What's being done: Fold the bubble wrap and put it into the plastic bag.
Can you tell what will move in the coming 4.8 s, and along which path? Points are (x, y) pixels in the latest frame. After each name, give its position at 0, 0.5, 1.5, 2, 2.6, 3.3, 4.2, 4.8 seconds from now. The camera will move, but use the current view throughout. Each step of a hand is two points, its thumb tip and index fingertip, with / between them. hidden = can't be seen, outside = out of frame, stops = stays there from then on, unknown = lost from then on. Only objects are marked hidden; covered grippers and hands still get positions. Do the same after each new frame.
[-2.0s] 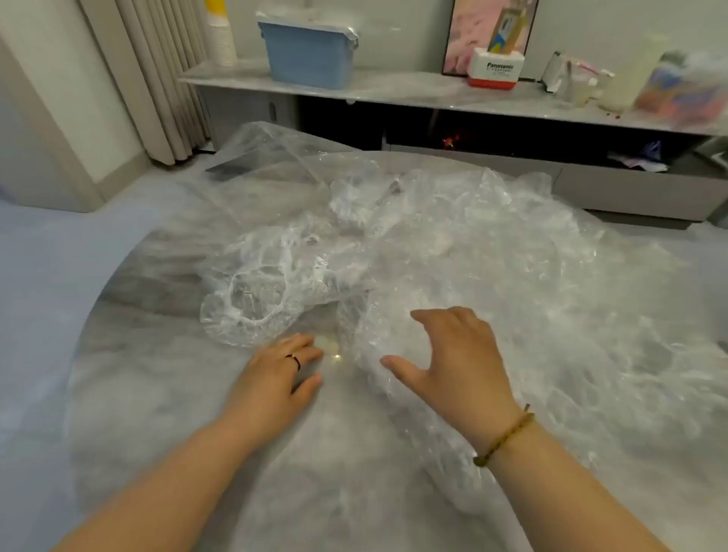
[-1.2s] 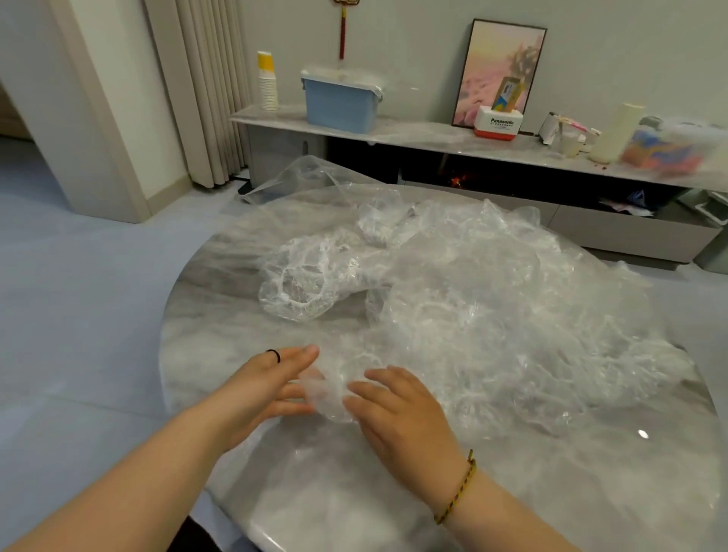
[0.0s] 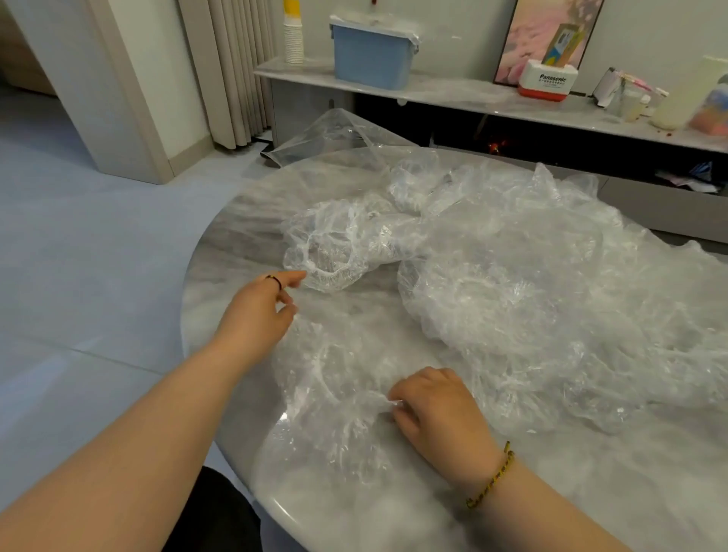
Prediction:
clear crinkled plastic wrap: (336, 393) (370, 369) (384, 371) (387, 368) (363, 392) (361, 365) (360, 362) (358, 360)
left hand: (291, 297)/(303, 262) (363, 493)/(369, 353) (372, 389)/(370, 423) (419, 474)/(375, 350) (289, 415)/(313, 433) (302, 322)/(288, 294) (357, 368)/(361, 311) (347, 332)/(348, 301)
right hand: (398, 406)/(390, 408) (434, 376)/(433, 378) (443, 362)/(448, 381) (451, 368)/(450, 386) (422, 403)/(433, 414) (412, 354)/(427, 335) (367, 352)/(372, 364) (375, 355)/(368, 338)

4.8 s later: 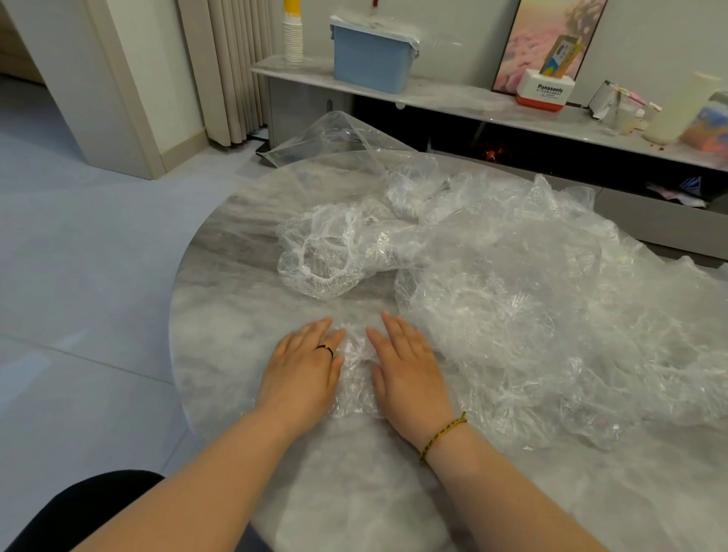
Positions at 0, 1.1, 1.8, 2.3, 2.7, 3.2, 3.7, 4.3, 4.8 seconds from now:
clear crinkled plastic wrap: (354, 371) (358, 373) (319, 396) (338, 411) (352, 375) (341, 373) (339, 372) (337, 369) (346, 342)
left hand: (343, 342)/(344, 309) (327, 369)/(302, 359) (266, 402)/(260, 364) (303, 447)/(326, 400) (321, 360)/(316, 361) (329, 359)/(321, 337) (334, 364)/(329, 318) (326, 373)/(310, 376) (334, 359)/(342, 352)
right hand: (371, 366)/(364, 348) (402, 392)/(392, 372) (288, 467)/(286, 485) (372, 420)/(377, 444) (399, 366)/(393, 379) (357, 376)/(354, 353) (351, 379)/(345, 331) (362, 367)/(380, 330) (358, 338)/(351, 340)

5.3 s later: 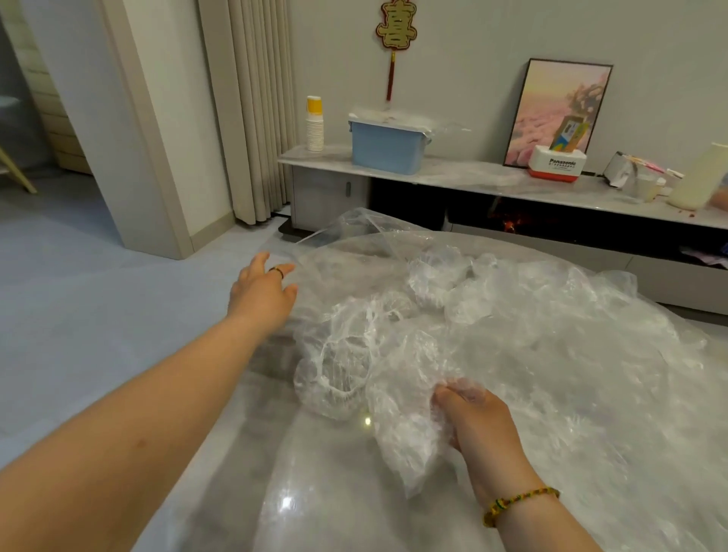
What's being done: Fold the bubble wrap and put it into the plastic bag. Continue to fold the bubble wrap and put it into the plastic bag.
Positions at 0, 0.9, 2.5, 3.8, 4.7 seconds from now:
clear crinkled plastic wrap: (407, 410) (406, 411) (236, 381) (284, 330) (304, 302)
large transparent plastic bag: (347, 259) (347, 257) (98, 508) (198, 395) (277, 375)
left hand: (292, 277)/(286, 258) (292, 238)/(281, 240) outside/(71, 481) (129, 449)/(126, 384) (194, 414)/(190, 361)
right hand: (431, 388)/(434, 406) (416, 390)/(414, 401) (242, 384)/(241, 400) (238, 371)/(225, 338) (393, 347)/(385, 337)

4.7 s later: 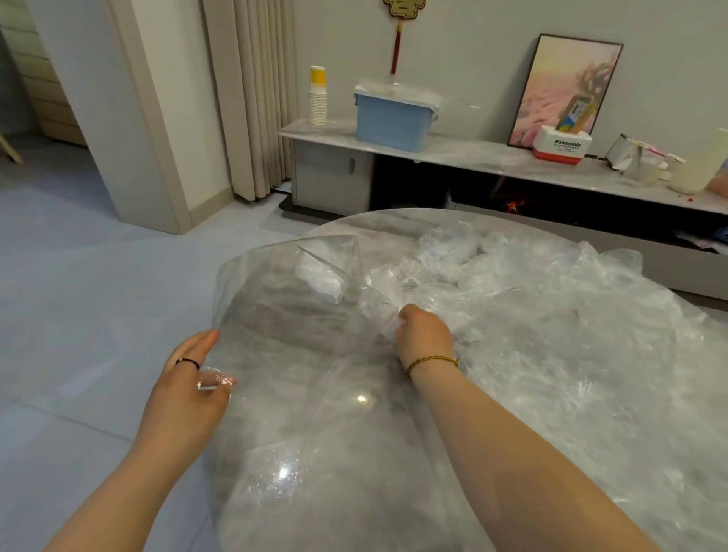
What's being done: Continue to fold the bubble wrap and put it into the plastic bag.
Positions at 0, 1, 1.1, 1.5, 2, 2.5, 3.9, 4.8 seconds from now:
clear crinkled plastic wrap: hidden (560, 471) (515, 515) outside outside (436, 539) outside outside
left hand: (226, 378)/(219, 327) (327, 407)/(344, 443) (387, 445)/(403, 487) (369, 519)/(382, 472) outside/(412, 546) outside/(404, 493) (410, 540)/outside outside
right hand: (413, 319)/(404, 310) (615, 544)/(595, 515) outside outside outside/(462, 535) outside outside outside

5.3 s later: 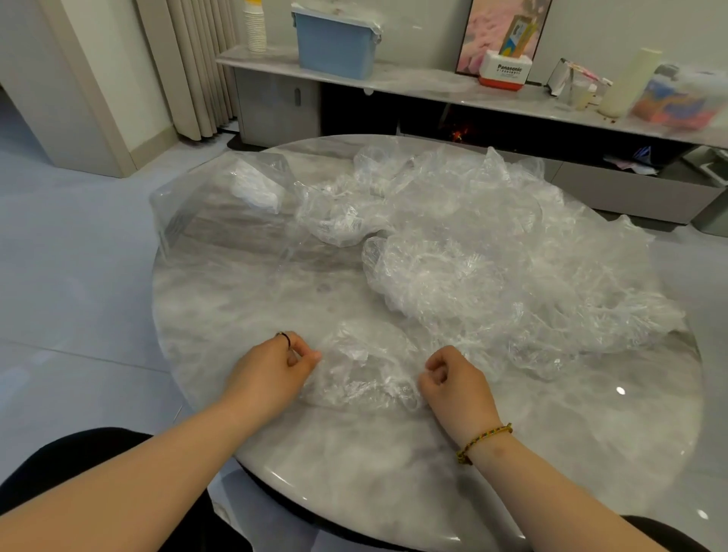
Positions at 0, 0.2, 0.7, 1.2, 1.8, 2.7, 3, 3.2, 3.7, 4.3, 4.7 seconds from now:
clear crinkled plastic wrap: (366, 366) (380, 365) (384, 372) (369, 394) (370, 394) (358, 378) (364, 371) (369, 380) (384, 394) (379, 391) (370, 384)
left hand: (318, 347)/(310, 359) (366, 352)/(372, 333) (386, 361)/(376, 368) (369, 364)/(358, 368) (375, 372)/(374, 334) (317, 369)/(320, 369) (318, 413)/(357, 359) (368, 370)/(353, 347) (374, 393)/(369, 375) (375, 390)/(355, 398) (372, 366)/(357, 315)
right hand: (423, 365)/(424, 367) (432, 369)/(424, 343) (409, 388)/(403, 347) (386, 367)/(387, 370) (375, 379)/(377, 355) (312, 434)/(322, 403) (355, 387)/(365, 403) (384, 371)/(388, 382) (396, 389)/(406, 329) (384, 389)/(383, 388) (386, 370)/(373, 341)

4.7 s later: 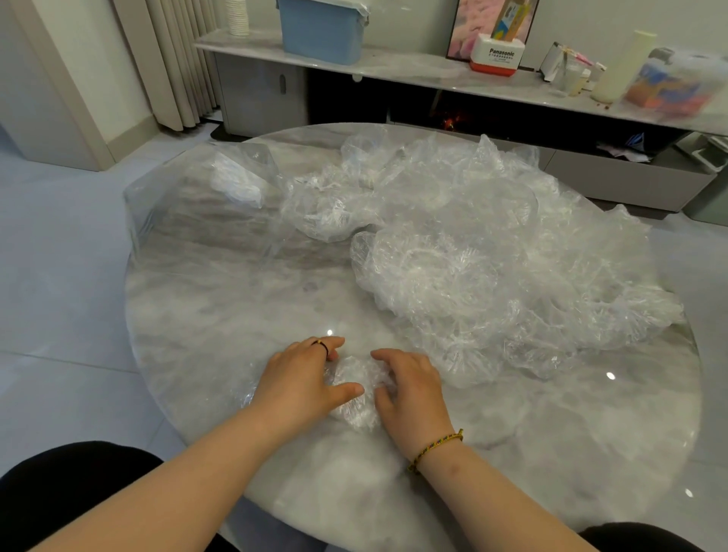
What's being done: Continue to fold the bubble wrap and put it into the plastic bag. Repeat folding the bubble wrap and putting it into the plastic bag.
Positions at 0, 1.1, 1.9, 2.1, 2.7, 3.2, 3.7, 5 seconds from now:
clear crinkled plastic wrap: (359, 389) (366, 352) (222, 227) (212, 214) (193, 179) (208, 177) (242, 179) (214, 157)
large transparent plastic bag: (206, 221) (206, 221) (195, 217) (171, 212) (154, 199) (172, 196) (182, 205) (205, 219)
left hand: (362, 370)/(346, 316) (248, 279)/(251, 271) (147, 241)/(150, 240) (155, 220)/(159, 223) (122, 191)/(144, 199) (128, 188)/(152, 198) (146, 209)/(160, 210) (177, 223)/(189, 204)
right hand: (376, 374)/(363, 343) (389, 337)/(388, 338) (255, 242)/(256, 231) (242, 232)/(240, 220) (210, 168)/(221, 177) (211, 194)/(205, 150) (245, 186)/(267, 166) (346, 209)/(341, 204)

